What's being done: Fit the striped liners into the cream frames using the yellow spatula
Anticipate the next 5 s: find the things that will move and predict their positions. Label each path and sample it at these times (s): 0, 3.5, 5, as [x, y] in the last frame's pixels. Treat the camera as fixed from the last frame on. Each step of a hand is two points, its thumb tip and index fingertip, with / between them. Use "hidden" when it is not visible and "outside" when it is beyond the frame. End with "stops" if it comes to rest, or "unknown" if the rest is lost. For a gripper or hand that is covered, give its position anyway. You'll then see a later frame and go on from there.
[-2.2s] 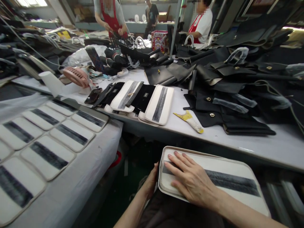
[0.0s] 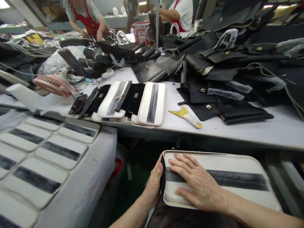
cream striped panel on black bag body: [219, 181] [215, 175] [228, 174]
left hand: [159, 162]/[164, 154] [280, 216]/[284, 197] [259, 206]/[277, 192]
right hand: [179, 190]/[170, 169] [289, 181]/[253, 177] unknown

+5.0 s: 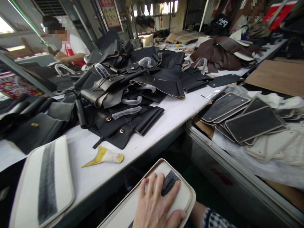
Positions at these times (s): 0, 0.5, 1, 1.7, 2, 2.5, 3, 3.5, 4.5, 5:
cream striped panel on black bag body: [147, 206] [143, 213] [140, 214] [132, 224] [132, 223] [131, 222] [138, 220] [144, 216] [141, 217] [138, 222]
left hand: [179, 211]/[180, 182] [177, 207]/[176, 182] [187, 211]/[178, 188] [183, 213]/[181, 193] [182, 213]/[183, 194] [175, 206]/[179, 200] [163, 166]/[167, 168] [162, 163]/[169, 165] [163, 168]/[172, 175] [168, 178]/[169, 178]

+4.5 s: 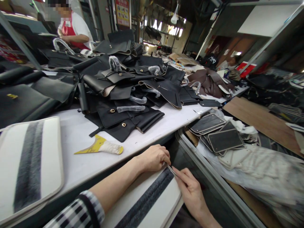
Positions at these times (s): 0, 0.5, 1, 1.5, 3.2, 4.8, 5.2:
cream striped panel on black bag body: [140, 204] [139, 206] [143, 209] [144, 210] [139, 212] [156, 181] [151, 188]
left hand: [163, 162]/[170, 168] [167, 170]/[168, 170] [166, 177]/[171, 173] [167, 180]/[170, 176] [144, 198]/[144, 187] [146, 176]/[152, 163] unknown
right hand: [177, 177]/[171, 168] [178, 177]/[169, 169] [179, 181]/[170, 172] [177, 175]/[175, 181] [154, 152]/[156, 159] unknown

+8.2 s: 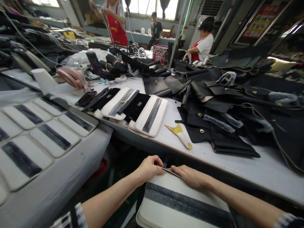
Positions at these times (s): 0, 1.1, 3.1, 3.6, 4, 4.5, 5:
cream striped panel on black bag body: [183, 206] [177, 200] hidden hidden hidden [190, 207] [191, 203]
left hand: [163, 173]/[162, 168] [155, 169]/[153, 166] unknown
right hand: [172, 167]/[170, 182] [162, 165]/[152, 167] unknown

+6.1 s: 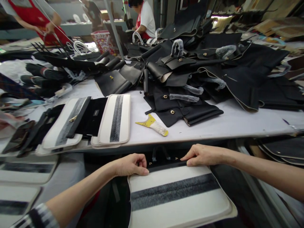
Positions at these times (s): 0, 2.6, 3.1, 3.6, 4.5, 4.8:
cream striped panel on black bag body: [177, 193] [172, 197] [173, 195] [170, 198] [174, 202] [173, 200]
left hand: [150, 174]/[144, 170] [213, 213]/[208, 223] [210, 209]/[206, 218] [213, 212]/[209, 219] outside [193, 224]/outside

